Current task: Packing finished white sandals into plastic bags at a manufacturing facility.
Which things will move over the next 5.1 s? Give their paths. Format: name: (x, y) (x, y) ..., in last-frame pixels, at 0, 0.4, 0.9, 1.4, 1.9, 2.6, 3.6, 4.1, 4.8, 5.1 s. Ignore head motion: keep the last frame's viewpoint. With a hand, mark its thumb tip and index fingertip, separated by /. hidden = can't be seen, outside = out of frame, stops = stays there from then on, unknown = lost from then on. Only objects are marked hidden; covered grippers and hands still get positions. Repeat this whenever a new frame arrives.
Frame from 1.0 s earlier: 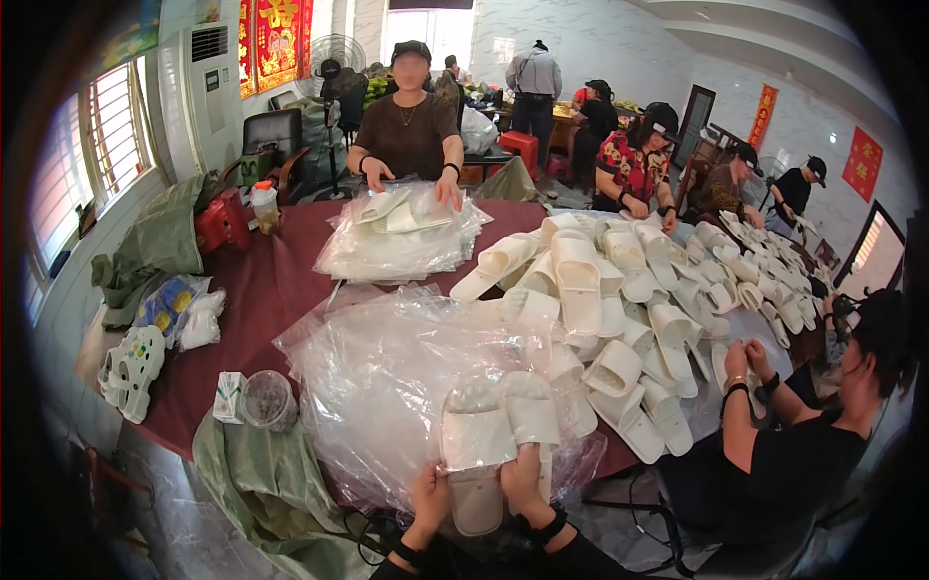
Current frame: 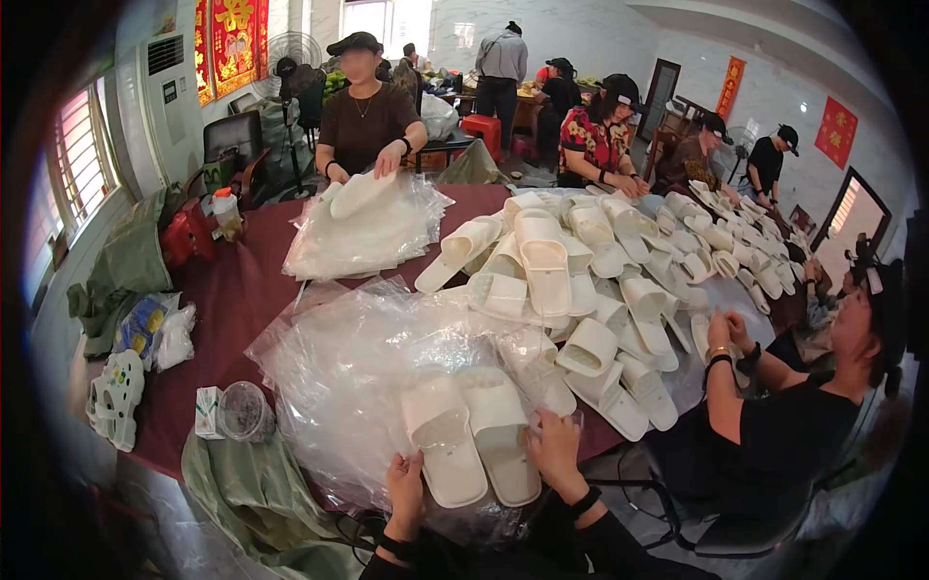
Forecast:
white slide sandal: (443, 438) (437, 438) (413, 423) (418, 426) (411, 414) (404, 390) (234, 578) (266, 544) hidden hidden
white slide sandal: (501, 435) (498, 438) (483, 441) (490, 445) (472, 418) (467, 413) outside outside hidden hidden
clear plastic bag: (457, 423) (454, 428) (444, 437) (448, 438) (449, 428) (441, 420) outside outside hidden hidden
left hand: (417, 453)/(418, 449) (435, 468)/(433, 449) (420, 453)/(412, 438) (421, 460)/(418, 445) (414, 460)/(414, 452) (412, 449)/(411, 438) outside (231, 560)/(237, 545) (240, 522)/(244, 511) (273, 512)/(257, 507)
right hand: (525, 436)/(538, 411) (518, 433)/(525, 425) (504, 421)/(521, 400) (504, 422)/(517, 424) (521, 417)/(514, 424) (466, 470)/(451, 451) (430, 464)/(424, 432) (432, 464)/(425, 432) (422, 470)/(419, 437) (428, 463)/(426, 431)

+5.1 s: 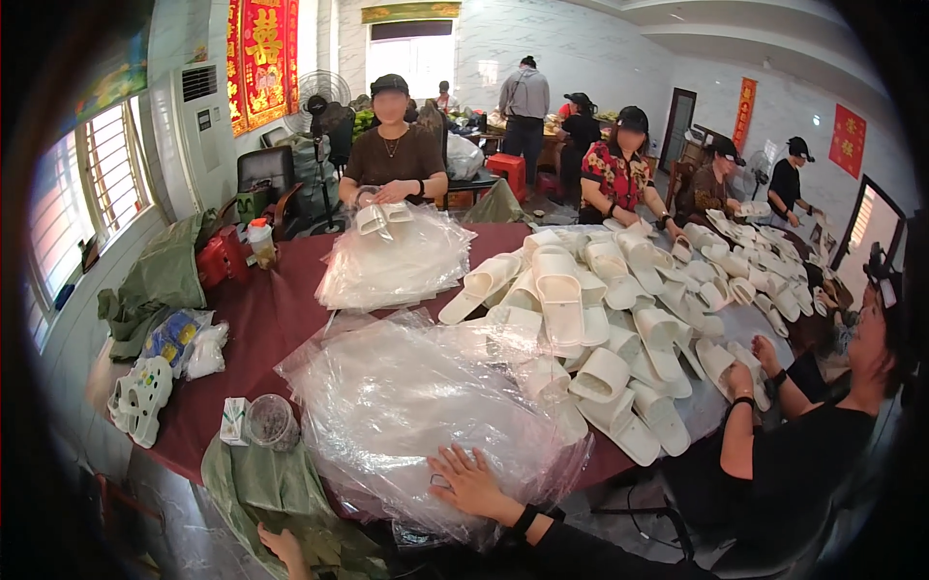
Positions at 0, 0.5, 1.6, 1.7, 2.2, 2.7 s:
clear plastic bag: (436, 418) (436, 418) (437, 442) (434, 440) (430, 437) (430, 433)
left hand: (278, 531)/(263, 525) (369, 508)/(344, 481) (401, 486)/(375, 462) (403, 485)/(376, 460) (407, 494)/(381, 470) (432, 500)/(410, 467)
right hand: (435, 487)/(433, 457) (438, 489)/(432, 458) (494, 414)/(515, 400) (492, 392)/(519, 389) (464, 405)/(471, 388) (464, 398)/(464, 388)

